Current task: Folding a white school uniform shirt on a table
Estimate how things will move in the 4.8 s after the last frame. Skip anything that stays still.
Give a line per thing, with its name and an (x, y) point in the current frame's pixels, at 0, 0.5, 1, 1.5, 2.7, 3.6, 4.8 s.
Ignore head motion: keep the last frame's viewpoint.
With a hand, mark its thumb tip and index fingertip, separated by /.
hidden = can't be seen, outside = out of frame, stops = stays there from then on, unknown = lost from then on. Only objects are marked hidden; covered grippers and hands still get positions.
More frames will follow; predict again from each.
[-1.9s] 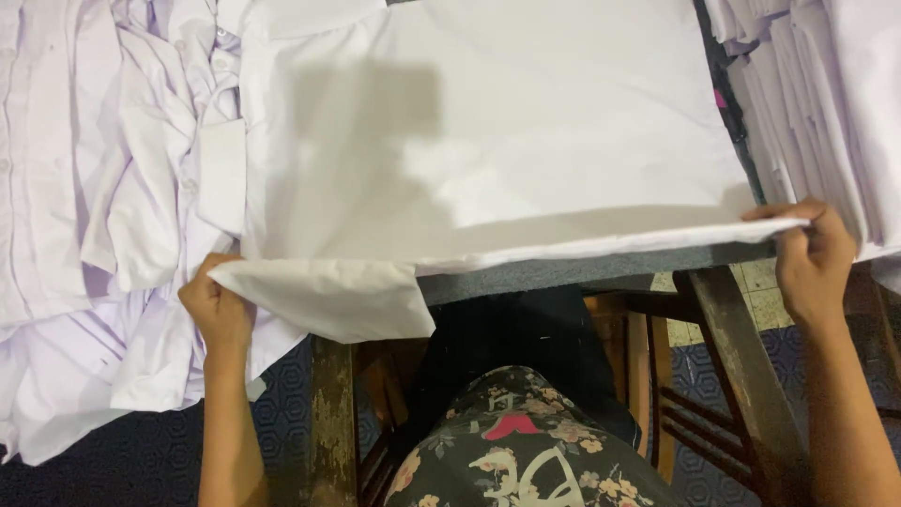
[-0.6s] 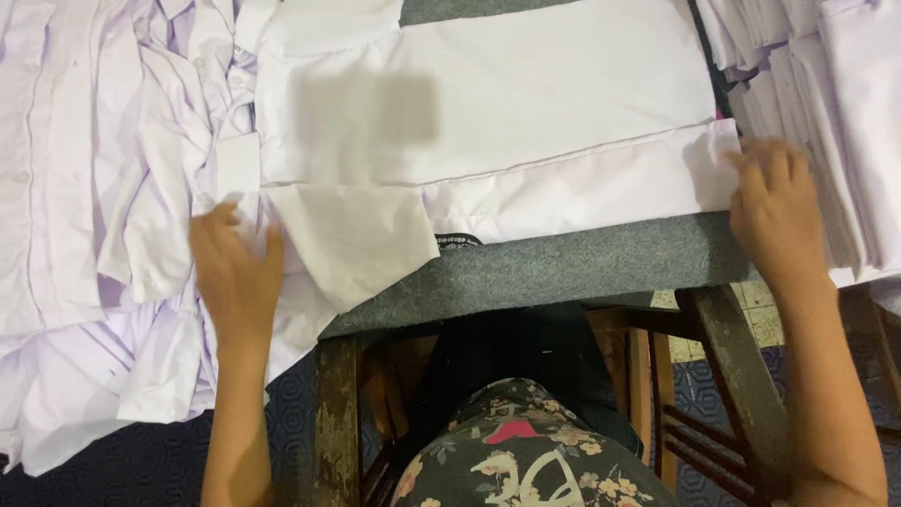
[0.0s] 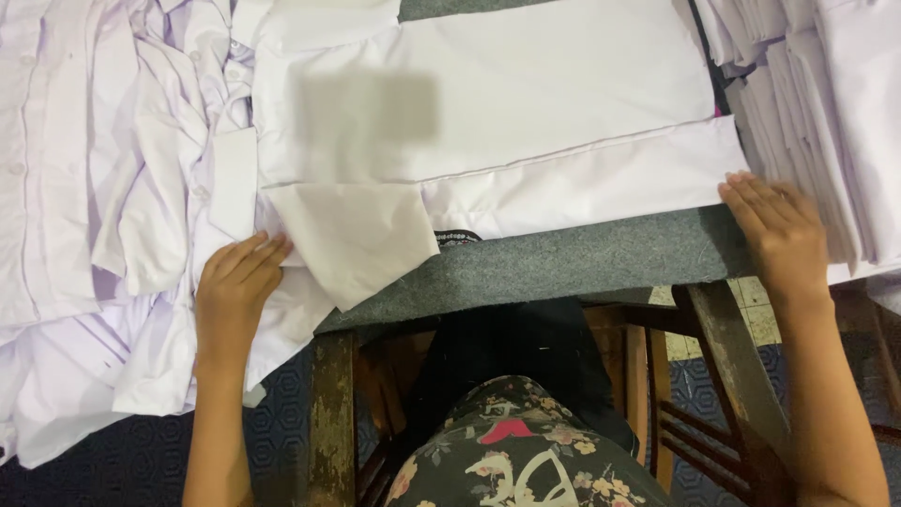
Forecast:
left hand: (276, 263)/(288, 245) (321, 303)/(320, 270) (324, 288)/(340, 252) (294, 134)/(284, 174) (397, 206)/(404, 167) (436, 220)/(437, 179) (296, 243)/(291, 210)
right hand: (745, 201)/(723, 186) (730, 199)/(719, 177) (678, 130)/(677, 125) (638, 231)/(626, 229) (538, 241)/(550, 251) (449, 241)/(439, 201) (696, 149)/(697, 107)

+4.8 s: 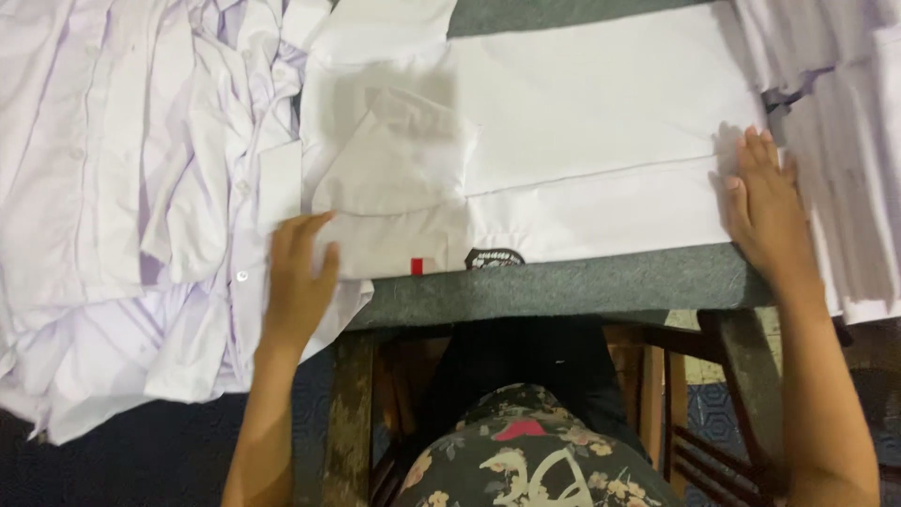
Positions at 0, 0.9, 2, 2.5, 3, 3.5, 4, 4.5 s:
white school uniform shirt: (532, 148) (537, 155) (530, 151) (533, 159) (535, 167) (546, 163) stops
left hand: (332, 248)/(330, 215) (346, 247)/(338, 237) (437, 245)/(433, 199) (318, 308)/(345, 274) (304, 311)/(342, 281) (353, 203)/(329, 188) (354, 266)/(375, 265) (414, 208)/(394, 166)
right hand: (733, 183)/(737, 141) (683, 234)/(671, 229) (719, 204)/(722, 163) (783, 271)/(737, 223) (783, 268)/(757, 239) (635, 250)/(620, 245) (501, 178)/(498, 158) (468, 153)/(479, 127)

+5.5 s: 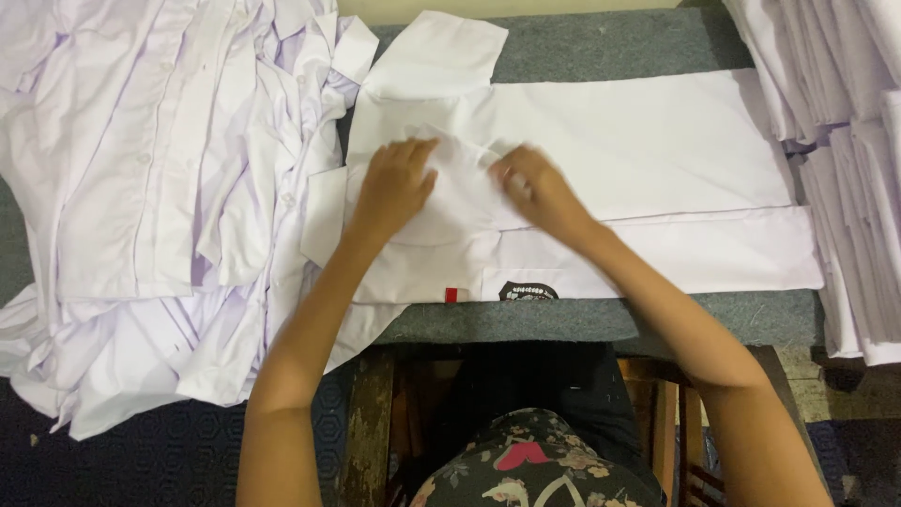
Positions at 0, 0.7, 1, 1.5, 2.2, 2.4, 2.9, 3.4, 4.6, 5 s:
left hand: (435, 174)/(437, 146) (418, 162)/(430, 149) (449, 263)/(471, 241) (438, 260)/(422, 217) (385, 209)/(388, 190) (390, 234)/(391, 198) (385, 236)/(380, 205) (444, 247)/(435, 204) (444, 250)/(406, 197) (372, 307)/(359, 288)
right hand: (501, 188)/(498, 175) (565, 82)/(551, 74) (524, 93)/(510, 83) (454, 138)/(476, 127) (453, 272)/(425, 258) (459, 280)/(432, 271) (459, 290)/(440, 283) (456, 283)/(449, 275) (468, 268)/(469, 221) (572, 260)/(552, 238)

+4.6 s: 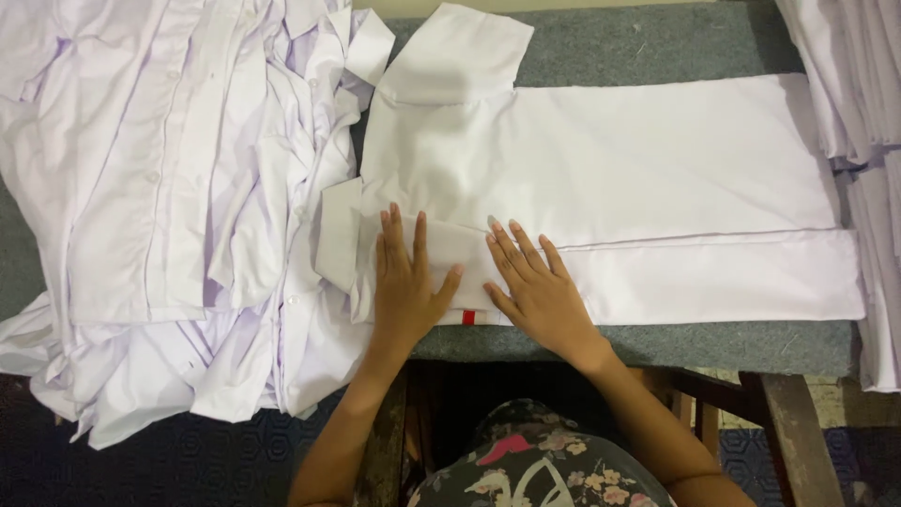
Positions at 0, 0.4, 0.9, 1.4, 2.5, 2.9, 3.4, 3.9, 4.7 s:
white school uniform shirt: (594, 204) (604, 212) (608, 219) (597, 210) (576, 232) (566, 231) (577, 239) (572, 268) (576, 268)
left hand: (461, 267)/(422, 212) (386, 325)/(372, 305) (359, 300)/(340, 310) (355, 301)/(339, 312) (380, 166)/(372, 162) (399, 106)/(374, 96) (366, 114)/(351, 91) (380, 244)/(368, 202) (419, 170)/(423, 163)
right hand: (486, 288)/(487, 238) (597, 288)/(576, 261) (761, 325)/(770, 283) (829, 318)/(801, 340) (771, 162)/(761, 145) (727, 121)/(729, 103) (790, 146)/(796, 146) (788, 267)/(781, 245) (771, 182)/(771, 179)

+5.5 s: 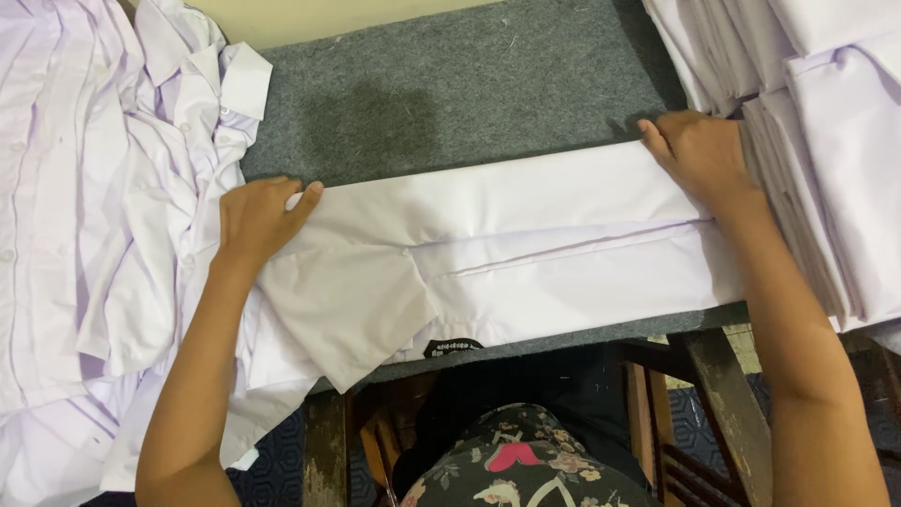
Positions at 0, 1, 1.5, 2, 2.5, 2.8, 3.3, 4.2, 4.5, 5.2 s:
white school uniform shirt: (493, 256) (478, 255) (478, 257) (479, 256) (475, 257) (474, 259) (480, 258) (494, 251) stops
left hand: (320, 189)/(290, 215) (481, 207)/(476, 160) (492, 176)/(471, 169) (493, 171)/(500, 157) (554, 215)/(569, 171) (554, 215)/(568, 170) (555, 215)/(565, 169) (311, 212)/(314, 175) (248, 202)/(258, 163) (303, 324)/(306, 260)
right hand: (641, 123)/(666, 147) (601, 183)/(604, 148) (642, 145)/(683, 147) (664, 143)/(663, 133) (663, 218)/(678, 177) (584, 215)/(585, 175) (601, 201)/(600, 160) (651, 181)/(657, 142) (644, 180)/(640, 138) (413, 225)/(413, 232)

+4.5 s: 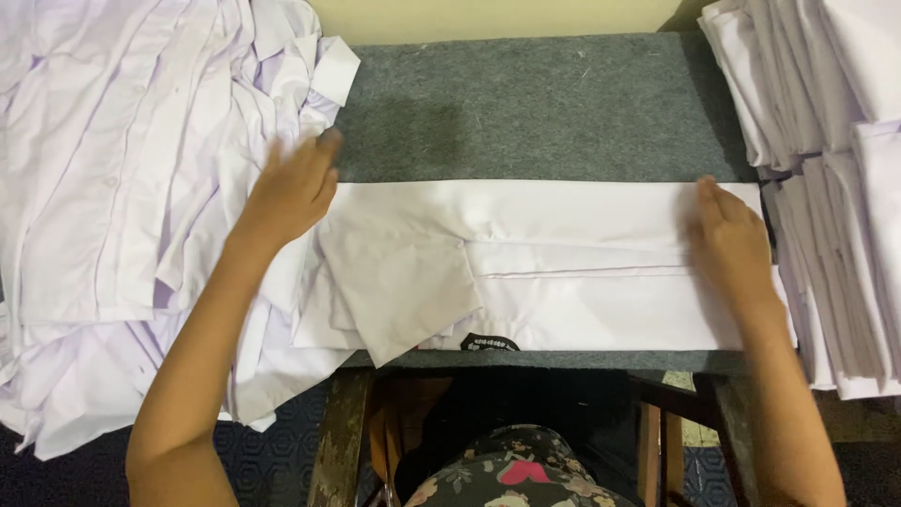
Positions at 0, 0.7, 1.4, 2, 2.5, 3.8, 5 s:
white school uniform shirt: (535, 265) (536, 269) (538, 269) (540, 269) (537, 267) (535, 265) (516, 268)
left hand: (322, 178)/(338, 145) (351, 299)/(363, 240) (355, 226)/(335, 203) (403, 238)/(383, 200) (420, 248)/(402, 200) (470, 248)/(454, 196) (696, 220)/(730, 199)
right hand: (693, 220)/(695, 180) (466, 226)/(464, 233) (446, 228)/(458, 183) (415, 243)/(409, 211) (575, 219)/(570, 188) (578, 344)/(560, 308) (731, 352)/(756, 348)

